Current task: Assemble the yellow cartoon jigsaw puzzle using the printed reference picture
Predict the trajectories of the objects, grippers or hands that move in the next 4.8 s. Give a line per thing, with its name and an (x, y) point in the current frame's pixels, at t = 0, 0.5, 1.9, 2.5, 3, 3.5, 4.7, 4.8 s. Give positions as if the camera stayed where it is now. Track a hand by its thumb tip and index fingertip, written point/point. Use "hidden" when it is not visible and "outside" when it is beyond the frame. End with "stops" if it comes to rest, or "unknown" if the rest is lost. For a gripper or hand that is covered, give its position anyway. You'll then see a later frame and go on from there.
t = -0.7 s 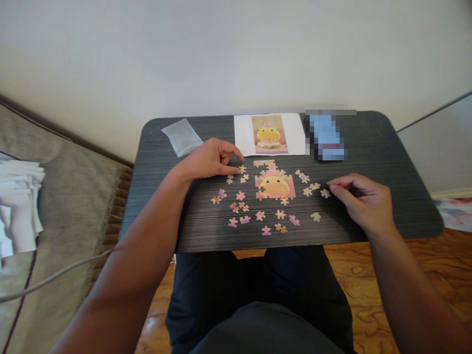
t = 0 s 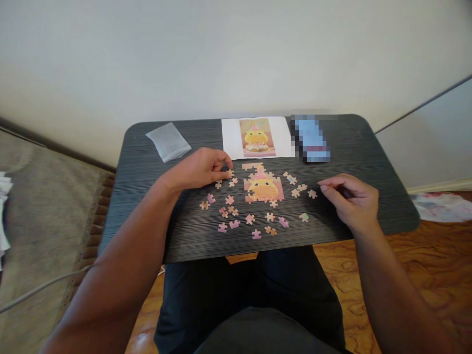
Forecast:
pale yellow-pink puzzle piece: (230, 173) (251, 179) (256, 181) (254, 180) (253, 184) (254, 183) (252, 185) (254, 180)
left hand: (230, 177)/(231, 172) (247, 184)/(248, 176) (251, 186)/(252, 184) (244, 183)/(248, 180) (248, 188)/(253, 187) (248, 185)/(252, 183) (248, 186)/(253, 184) (245, 180)/(251, 177)
right hand: (322, 188)/(322, 186) (257, 184)/(256, 181) (257, 186)/(258, 179) (263, 188)/(262, 185) (255, 193)/(257, 187) (258, 190)/(259, 186) (257, 191)/(259, 185) (259, 189)/(261, 182)

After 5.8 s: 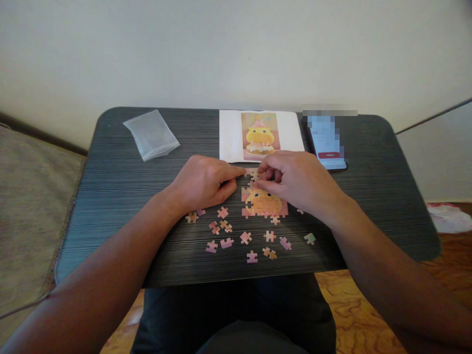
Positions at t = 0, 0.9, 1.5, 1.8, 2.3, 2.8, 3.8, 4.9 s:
left hand: (233, 180)/(246, 173) (239, 188)/(254, 183) (238, 187)/(253, 183) (238, 187)/(253, 182) (233, 180)/(247, 172) (233, 180)/(246, 172) (220, 170)/(224, 170) (222, 172)/(223, 172)
right hand: (259, 180)/(262, 178) (270, 178)/(261, 179) (264, 181)/(256, 182) (263, 181)/(256, 182) (263, 182)/(257, 182) (269, 175)/(259, 176) (300, 150)/(288, 154) (303, 148)/(291, 151)

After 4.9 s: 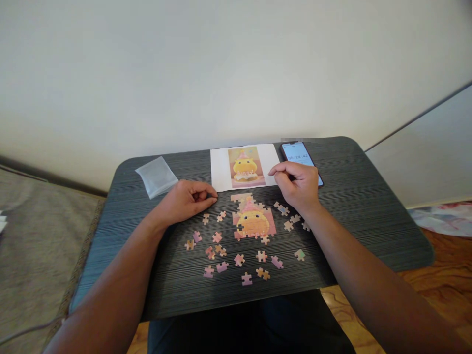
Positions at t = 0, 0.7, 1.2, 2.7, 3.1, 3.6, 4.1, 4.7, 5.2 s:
peach puzzle edge piece: (206, 219) (206, 219) (206, 219) (205, 221) (210, 219) (236, 203) stops
left hand: (215, 201)/(216, 200) (215, 208)/(213, 208) (208, 214)/(210, 208) (207, 222)/(208, 220) (209, 218)/(209, 215) (233, 204)/(234, 200) (234, 206)/(233, 201) (230, 207)/(234, 200) (232, 210)/(231, 215)
right hand: (278, 174)/(269, 177) (278, 173)/(270, 178) (280, 173)/(270, 177) (279, 173)/(270, 175) (279, 174)/(268, 176) (257, 200)/(248, 204) (251, 205)/(243, 208) stops

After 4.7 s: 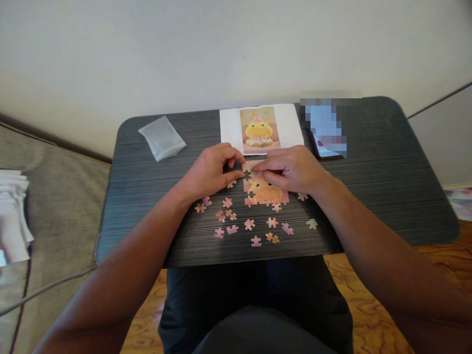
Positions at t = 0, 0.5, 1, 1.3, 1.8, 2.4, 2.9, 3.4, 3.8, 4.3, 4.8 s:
left hand: (240, 174)/(245, 166) (242, 176)/(241, 182) (242, 177)/(239, 182) (242, 178)/(243, 183) (241, 179)/(245, 182) (229, 173)/(245, 177) (220, 169)/(244, 159) (213, 162)/(223, 163) (216, 170)/(217, 168) (212, 174)/(213, 171) (216, 172)/(213, 165)
right hand: (262, 173)/(256, 175) (262, 175)/(255, 174) (259, 176)/(258, 177) (259, 177)/(256, 177) (258, 176)/(256, 178) (260, 175)/(255, 177) (262, 174)/(257, 178) (279, 157)/(269, 163) (289, 149)/(277, 154) (316, 136)/(305, 143) (315, 146)/(304, 152)

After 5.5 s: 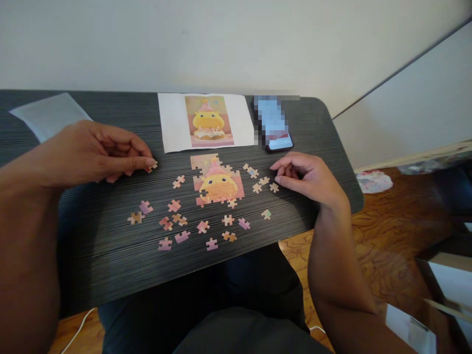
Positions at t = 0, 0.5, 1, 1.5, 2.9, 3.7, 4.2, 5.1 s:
beige-green puzzle piece: (264, 181) (264, 181) (265, 183) (264, 178) (266, 178) (276, 170) (230, 168) (198, 172)
left hand: (152, 166)/(151, 162) (154, 166)/(152, 165) (156, 166)/(154, 166) (158, 167)/(153, 167) (157, 167)/(156, 167) (152, 160)/(156, 159) (178, 162)/(182, 162) (191, 178)/(194, 175)
right hand: (275, 181)/(272, 171) (267, 185)/(267, 179) (267, 186)/(271, 184) (270, 182)/(266, 178) (269, 180)/(266, 177) (278, 170)/(278, 169) (229, 166)/(235, 165) (200, 170)/(202, 171)

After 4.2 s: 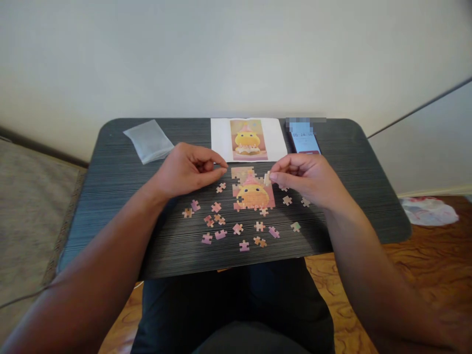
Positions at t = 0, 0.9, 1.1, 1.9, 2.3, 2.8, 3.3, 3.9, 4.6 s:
beige-green puzzle piece: (268, 179) (237, 180) (237, 182) (234, 181) (221, 175) stops
left hand: (225, 171)/(226, 171) (230, 185)/(232, 183) (228, 185)/(229, 187) (229, 183)/(228, 185) (216, 180)/(216, 176) (215, 178)/(213, 174) (211, 180)/(213, 173) (211, 174)/(212, 171) (203, 169)/(201, 167)
right hand: (268, 177)/(272, 177) (239, 179)/(240, 180) (245, 172)/(245, 177) (268, 168)/(268, 172) (303, 195)/(301, 192) (308, 209)/(303, 194) (307, 210)/(306, 198) (303, 203)/(303, 198) (304, 199)/(302, 196)

